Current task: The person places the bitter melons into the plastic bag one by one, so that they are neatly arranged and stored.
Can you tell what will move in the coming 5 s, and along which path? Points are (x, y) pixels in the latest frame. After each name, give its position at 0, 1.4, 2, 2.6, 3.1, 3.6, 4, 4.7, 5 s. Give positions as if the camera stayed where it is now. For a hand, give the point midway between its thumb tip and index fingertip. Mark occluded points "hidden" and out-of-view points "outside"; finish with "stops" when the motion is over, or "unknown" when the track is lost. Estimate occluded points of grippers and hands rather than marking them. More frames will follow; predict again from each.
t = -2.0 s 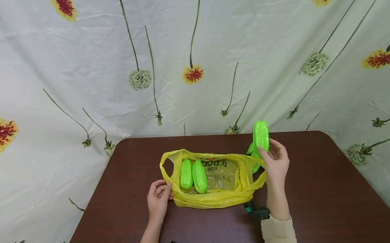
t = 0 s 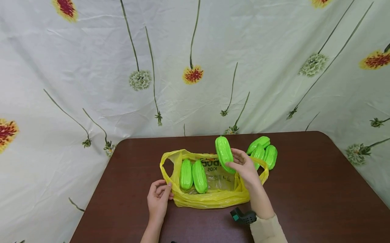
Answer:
green bitter melon: (225, 155) (214, 173) (212, 175) stops
right hand: (221, 155) (209, 169) (208, 170) (206, 171) (210, 165) (219, 156) (242, 148) (266, 147) (268, 150)

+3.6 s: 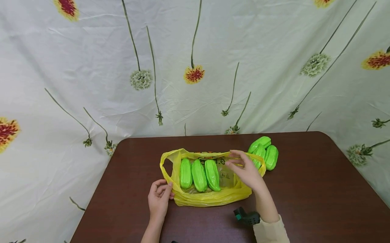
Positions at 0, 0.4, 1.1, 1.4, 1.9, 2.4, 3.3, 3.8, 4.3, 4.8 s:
green bitter melon: (272, 157) (272, 157) (272, 157) (272, 157) (272, 157) (272, 156) (282, 147) (278, 143) (267, 141) (255, 143)
right hand: (220, 156) (243, 148) (267, 148) (269, 151) (267, 155) (265, 158) (276, 149) (272, 145) (263, 144) (253, 147)

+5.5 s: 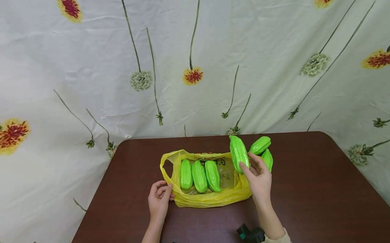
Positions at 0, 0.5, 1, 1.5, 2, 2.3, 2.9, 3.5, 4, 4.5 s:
green bitter melon: (239, 155) (231, 167) (227, 171) (226, 173) stops
right hand: (237, 157) (228, 169) (224, 173) (223, 174) (224, 175) (225, 176) (223, 174) (222, 174) (224, 172) (248, 159)

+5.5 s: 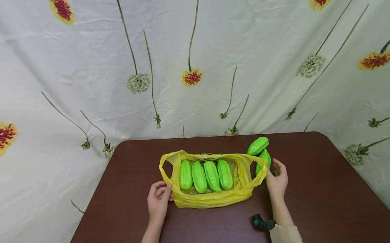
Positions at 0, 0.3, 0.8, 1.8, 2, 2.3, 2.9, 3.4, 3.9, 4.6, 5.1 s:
green bitter melon: (263, 163) (263, 163) (265, 163) (272, 153) (272, 152) (266, 151) (237, 152) (216, 155) (204, 162) (197, 169) (191, 171)
right hand: (261, 162) (257, 163) (258, 163) (267, 154) (266, 152) (260, 152) (232, 154) (211, 157) (198, 162) (190, 167) (188, 168)

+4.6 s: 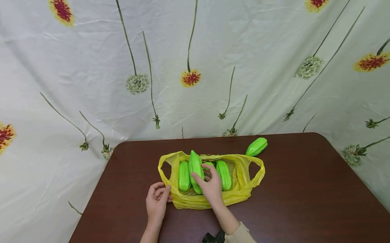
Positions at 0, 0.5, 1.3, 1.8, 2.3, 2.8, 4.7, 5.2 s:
right hand: (189, 168) (186, 168) (198, 161) (216, 152) (236, 146) (252, 141) (251, 149) (250, 145)

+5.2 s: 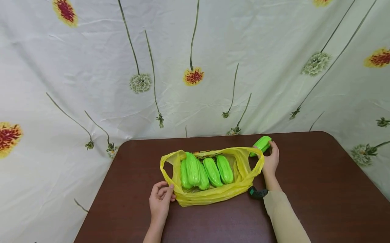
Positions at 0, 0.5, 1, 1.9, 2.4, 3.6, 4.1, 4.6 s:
green bitter melon: (261, 146) (262, 145) (264, 146) (270, 145) (270, 139) (239, 145) (228, 151) (222, 160)
right hand: (255, 144) (256, 145) (258, 147) (264, 144) (265, 139) (234, 145) (224, 150) (217, 156)

